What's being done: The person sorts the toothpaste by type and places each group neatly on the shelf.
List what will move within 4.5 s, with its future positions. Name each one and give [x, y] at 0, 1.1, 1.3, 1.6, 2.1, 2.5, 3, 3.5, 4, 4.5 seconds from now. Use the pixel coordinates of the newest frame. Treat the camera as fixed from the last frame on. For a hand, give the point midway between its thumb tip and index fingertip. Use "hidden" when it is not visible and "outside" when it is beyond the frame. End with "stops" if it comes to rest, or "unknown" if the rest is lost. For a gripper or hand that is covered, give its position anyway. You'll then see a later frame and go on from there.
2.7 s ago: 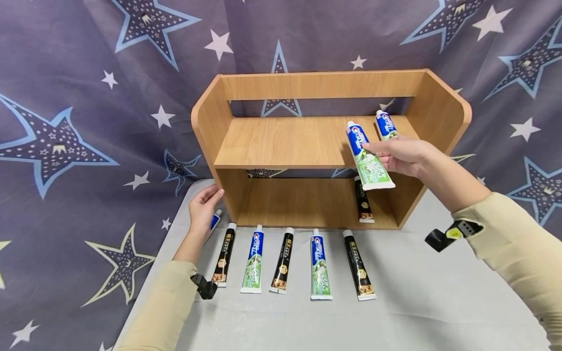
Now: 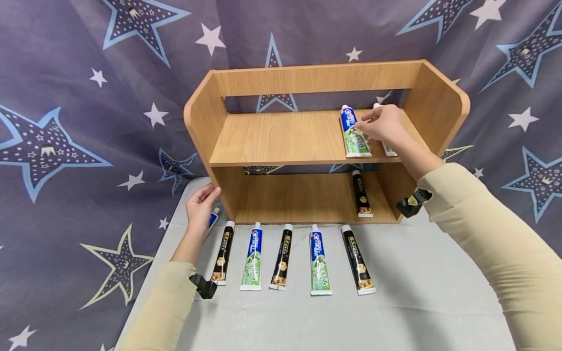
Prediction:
right hand: [352, 124] [364, 180] [363, 195] [362, 210] [358, 232] [354, 247] [353, 254] [351, 255] [347, 255] [345, 255]

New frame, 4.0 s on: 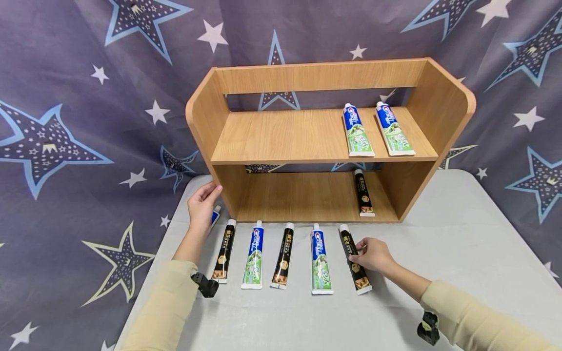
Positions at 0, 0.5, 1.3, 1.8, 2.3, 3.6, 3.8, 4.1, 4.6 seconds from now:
black and gold toothpaste tube: [354, 260] [352, 260] [353, 260] [355, 249] [353, 238] [342, 200] [341, 198] stops
right hand: [349, 255] [346, 254] [347, 256] [349, 246] [345, 234] [337, 203] [336, 199] stops

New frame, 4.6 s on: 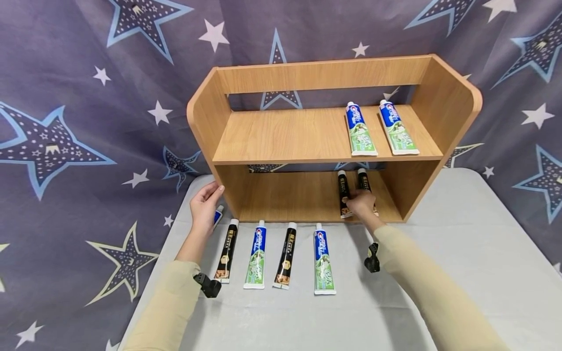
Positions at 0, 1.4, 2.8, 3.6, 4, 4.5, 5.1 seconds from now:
right hand: [341, 197] [342, 198] [335, 230] [323, 250] [319, 252] [314, 253] [313, 255]

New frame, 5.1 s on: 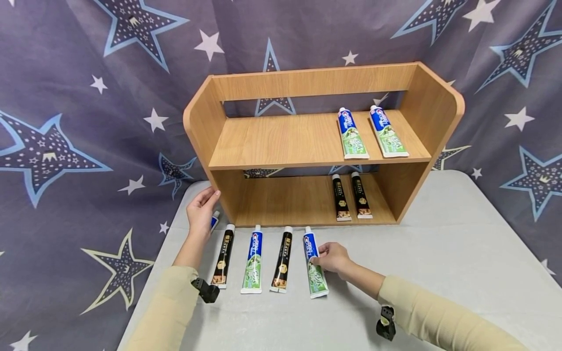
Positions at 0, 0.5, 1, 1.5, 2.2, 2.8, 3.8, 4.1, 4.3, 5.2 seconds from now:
blue and green Crest toothpaste tube: [314, 263] [315, 264] [315, 262] [312, 251] [317, 244] [326, 230] [328, 209] [327, 194] [326, 183] [319, 135]
right hand: [309, 258] [309, 260] [309, 257] [307, 246] [310, 237] [319, 223] [320, 199] [319, 185] [319, 174] [316, 128]

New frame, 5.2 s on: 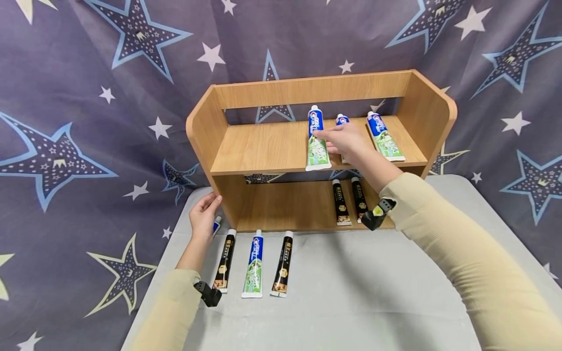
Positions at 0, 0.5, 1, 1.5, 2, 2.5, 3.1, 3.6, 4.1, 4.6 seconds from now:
left hand: [215, 194] [215, 194] [214, 194] [215, 194] [215, 194] [215, 194] [210, 205] [218, 216] [242, 231] [267, 242]
right hand: [314, 134] [311, 136] [311, 137] [311, 136] [316, 136] [332, 159] [360, 192] [387, 200] [409, 199] [409, 195]

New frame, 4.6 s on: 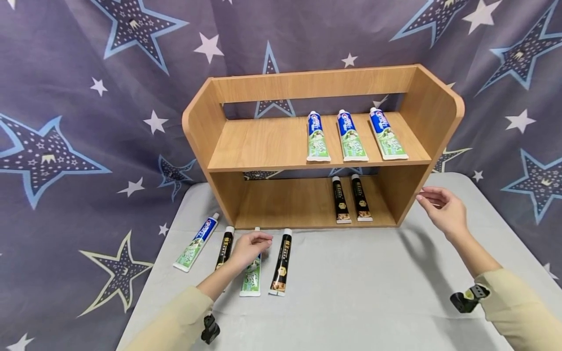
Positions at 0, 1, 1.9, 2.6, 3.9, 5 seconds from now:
black and gold toothpaste tube: [283, 263] [282, 263] [283, 263] [286, 263] [294, 258] [312, 212]
left hand: [266, 240] [278, 250] [278, 253] [281, 256] [290, 251] [306, 208]

